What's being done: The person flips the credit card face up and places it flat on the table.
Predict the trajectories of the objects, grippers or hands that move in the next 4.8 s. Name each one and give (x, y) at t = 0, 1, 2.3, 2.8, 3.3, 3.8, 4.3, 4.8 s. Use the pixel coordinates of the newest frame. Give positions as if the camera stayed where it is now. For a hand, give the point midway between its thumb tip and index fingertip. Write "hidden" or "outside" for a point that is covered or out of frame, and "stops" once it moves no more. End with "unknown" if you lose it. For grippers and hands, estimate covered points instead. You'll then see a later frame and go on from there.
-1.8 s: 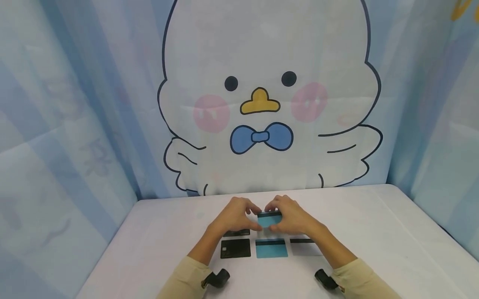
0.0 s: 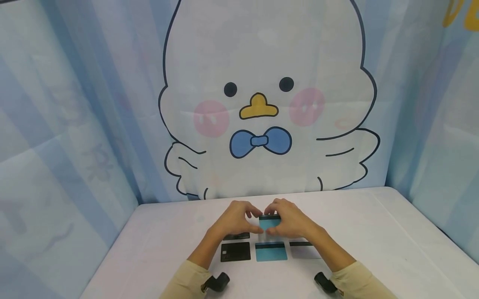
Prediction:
blue VIP card: (270, 222) (271, 219) (272, 217) (271, 217) (267, 215) stops
right hand: (266, 222) (267, 219) (267, 213) (267, 212) (267, 212) (267, 207) (268, 204) (271, 209)

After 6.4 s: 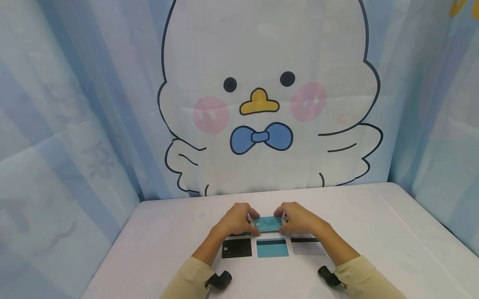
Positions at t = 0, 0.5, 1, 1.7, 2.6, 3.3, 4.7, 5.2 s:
left hand: (261, 224) (262, 224) (261, 225) (262, 223) (263, 229) (264, 236) (265, 245) (265, 246)
right hand: (277, 222) (278, 223) (279, 224) (278, 225) (276, 233) (280, 243) stops

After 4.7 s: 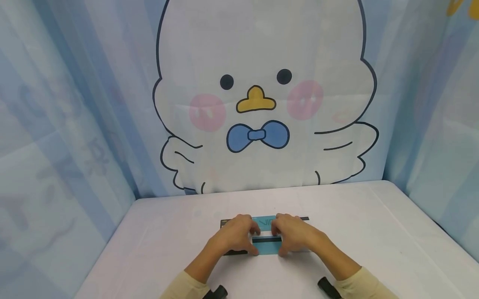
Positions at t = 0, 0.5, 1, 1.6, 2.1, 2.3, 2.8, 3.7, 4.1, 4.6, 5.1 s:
blue VIP card: (267, 245) (267, 245) (267, 243) (266, 242) (266, 239) (266, 238) (265, 236) (267, 234) stops
right hand: (278, 245) (278, 244) (276, 243) (276, 241) (276, 237) (276, 236) (275, 234) (274, 234) (271, 233) stops

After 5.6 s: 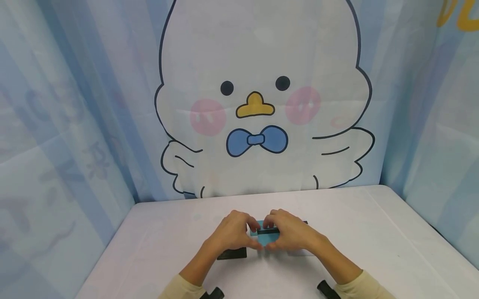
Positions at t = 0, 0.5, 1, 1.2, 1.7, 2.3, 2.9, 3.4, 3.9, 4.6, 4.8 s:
blue VIP card: (269, 237) (270, 237) (269, 237) (269, 235) (271, 234) (268, 231) (264, 230) (262, 229) (262, 232) (264, 239) (265, 242)
left hand: (262, 238) (260, 234) (257, 233) (257, 232) (256, 231) (255, 230) (257, 230) (256, 232) (256, 234) (257, 239) (258, 241)
right hand: (267, 236) (267, 236) (265, 236) (262, 233) (265, 232) (269, 227) (269, 225) (270, 225) (272, 229) (275, 239) (277, 241)

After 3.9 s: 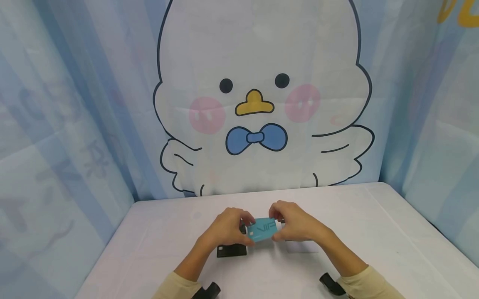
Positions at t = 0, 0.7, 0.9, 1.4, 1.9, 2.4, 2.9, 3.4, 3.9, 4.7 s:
blue VIP card: (262, 230) (263, 238) (264, 240) (264, 240) (265, 242) stops
left hand: (256, 232) (257, 237) (258, 239) (258, 241) (258, 242) (259, 243) (259, 244) (259, 245) (259, 243) (268, 230)
right hand: (272, 227) (275, 237) (277, 239) (276, 239) (276, 241) (276, 243) (277, 242) (277, 242) (277, 240) (285, 226)

